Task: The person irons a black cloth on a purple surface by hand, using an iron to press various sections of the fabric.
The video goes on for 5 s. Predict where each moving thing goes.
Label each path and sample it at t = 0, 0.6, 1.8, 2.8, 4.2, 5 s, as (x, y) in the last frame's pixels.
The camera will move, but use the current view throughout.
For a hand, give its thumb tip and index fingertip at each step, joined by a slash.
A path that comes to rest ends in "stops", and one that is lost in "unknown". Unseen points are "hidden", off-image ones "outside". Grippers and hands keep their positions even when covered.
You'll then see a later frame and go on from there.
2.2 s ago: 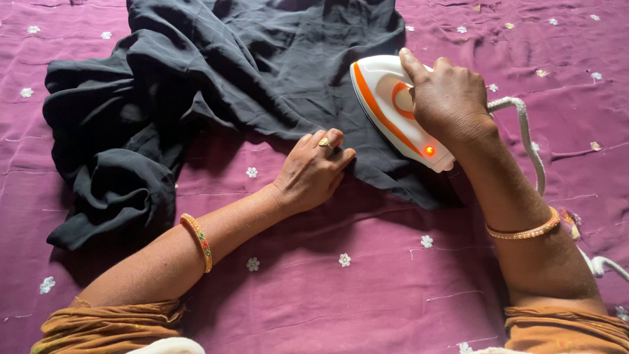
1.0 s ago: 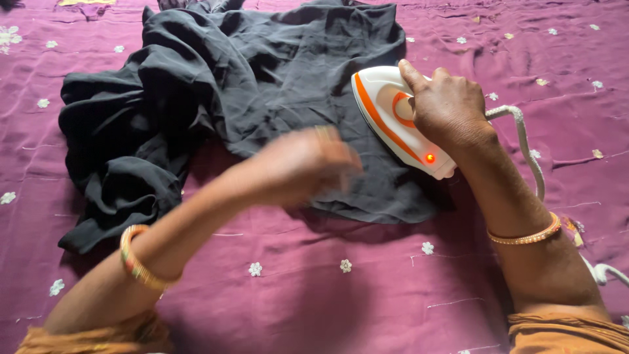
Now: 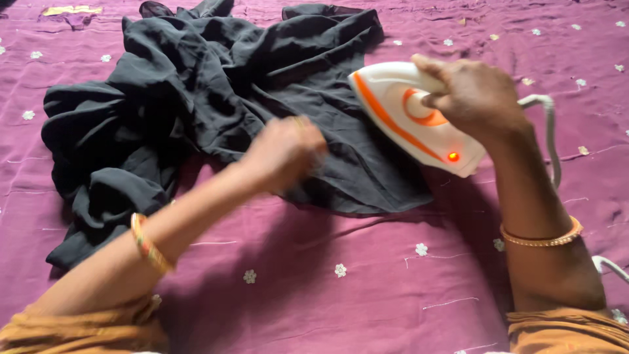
white and orange iron: (418, 116) (381, 114) (387, 140) (357, 123) (413, 182) (385, 94)
black cloth: (221, 103) (210, 112) stops
left hand: (309, 159)/(315, 154) (316, 121)/(317, 104) (283, 131)/(265, 102) (285, 130)/(266, 103) (284, 131)/(267, 103) (348, 150)/(337, 117)
right hand: (420, 102)/(418, 61) (375, 94)/(362, 58) (375, 115)/(383, 92) (340, 100)/(349, 74) (403, 161)/(396, 116) (376, 76)/(384, 54)

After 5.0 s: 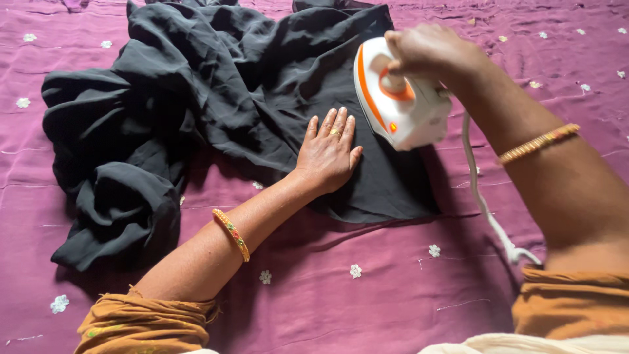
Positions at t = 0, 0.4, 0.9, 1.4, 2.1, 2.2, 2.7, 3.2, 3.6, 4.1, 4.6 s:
white and orange iron: (399, 93) (443, 154) (388, 113) (413, 185) (384, 104) (393, 120) (416, 188) (385, 92) (423, 148) (420, 146) (400, 116)
left hand: (360, 149)/(349, 115) (316, 132)/(305, 100) (290, 123)/(285, 94) (287, 123)/(282, 94) (288, 122)/(283, 93) (288, 123)/(282, 94) (288, 122)/(281, 93) (346, 152)/(334, 121) (345, 159)/(335, 123) (320, 143)/(309, 111) (318, 141)/(310, 109)
right hand: (390, 75)/(400, 52) (441, 145)/(415, 102) (388, 114)/(372, 77) (416, 185)/(398, 151) (386, 104)/(372, 69) (397, 120)/(380, 82) (417, 186)/(407, 150) (385, 90)/(386, 49) (403, 142)/(415, 95) (404, 119)/(411, 93) (388, 94)/(391, 69)

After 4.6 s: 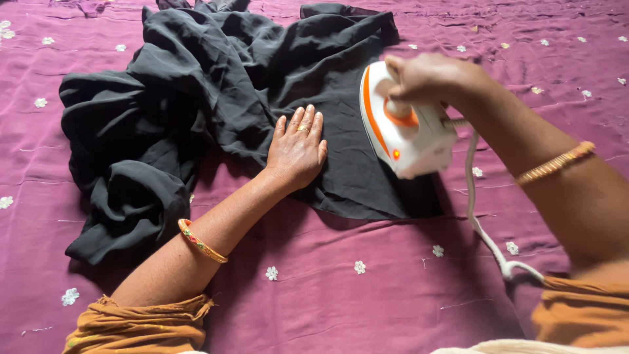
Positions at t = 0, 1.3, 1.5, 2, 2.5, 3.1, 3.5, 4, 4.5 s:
white and orange iron: (405, 118) (382, 177) (370, 156) (382, 140) (411, 117) (432, 132) (435, 133) (399, 120) (426, 149)
left hand: (323, 142)/(316, 111) (308, 138)/(298, 107) unknown
right hand: (393, 97)/(395, 73) (372, 157)/(368, 106) (355, 134)/(355, 98) (370, 119)/(356, 75) (399, 99)/(395, 67) (422, 113)/(413, 70) (433, 115)/(412, 74) (396, 117)/(369, 79) (409, 146)/(388, 114)

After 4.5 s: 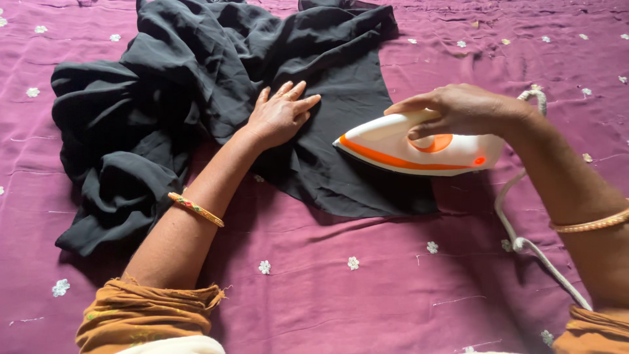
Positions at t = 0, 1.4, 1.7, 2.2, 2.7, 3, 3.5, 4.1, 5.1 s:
white and orange iron: (423, 145) (391, 180) (379, 176) (484, 104) stops
black cloth: (222, 100) (222, 100) (222, 100) (222, 100) (218, 103) (203, 84) (178, 28) (209, 58) (220, 114)
left hand: (308, 116)/(319, 97) (310, 113)/(319, 92) (302, 112)/(309, 90) (154, 133)/(130, 59) (181, 143)/(204, 93) (211, 120)/(212, 112) (140, 56)/(140, 54) (79, 93)/(78, 92) (280, 149)/(297, 136)
right hand: (406, 141)/(385, 109) (377, 186)/(353, 150) (369, 178)/(346, 146) (452, 90)/(444, 72) (431, 206)/(423, 193) (499, 93)/(491, 82) outside (424, 105)/(424, 101) (482, 73)/(483, 57)

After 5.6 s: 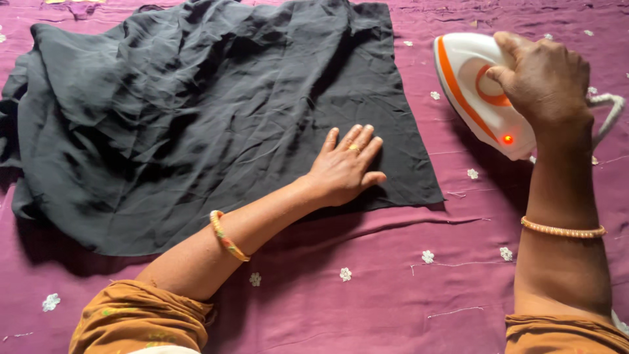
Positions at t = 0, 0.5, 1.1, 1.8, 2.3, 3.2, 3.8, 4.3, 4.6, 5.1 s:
white and orange iron: (491, 95) (413, 129) (432, 183) (418, 136) (419, 151) (420, 177) (372, 152) (355, 143) (344, 136) (333, 163)
left hand: (382, 178)/(377, 139) (343, 141)/(330, 110) (313, 142)/(302, 110) (296, 130)/(285, 101) (293, 130)/(282, 101) (283, 129)/(272, 100) (281, 128)/(269, 99) (272, 126)/(263, 98) stops
right hand: (486, 74)/(496, 42) (418, 104)/(409, 69) (424, 155)/(427, 122) (409, 113)/(415, 86) (410, 126)/(406, 89) (412, 155)/(405, 114) (363, 126)/(364, 97) (344, 118)/(352, 94) (334, 108)/(338, 86) (322, 135)/(321, 105)

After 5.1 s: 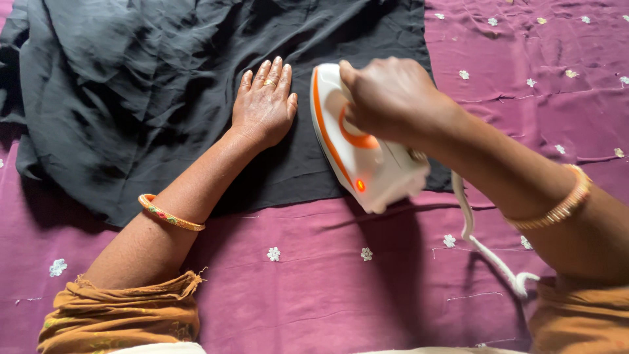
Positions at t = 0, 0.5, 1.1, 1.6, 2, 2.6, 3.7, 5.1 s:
white and orange iron: (366, 138) (421, 140) (429, 101) (477, 152) (453, 93) (453, 152) (393, 109) (344, 126)
left hand: (295, 96)/(285, 64) (314, 103)/(302, 68) (350, 116)/(343, 82) (343, 116)/(337, 81) (322, 112)/(314, 78) (321, 113)/(312, 79) (309, 108)/(300, 75) (279, 97)/(269, 65)
right hand: (355, 107)/(355, 74) (415, 112)/(408, 75) (423, 75)/(423, 44) (470, 127)/(467, 86) (450, 68)/(448, 33) (445, 127)/(437, 83) (385, 79)/(388, 56) (337, 100)/(344, 71)

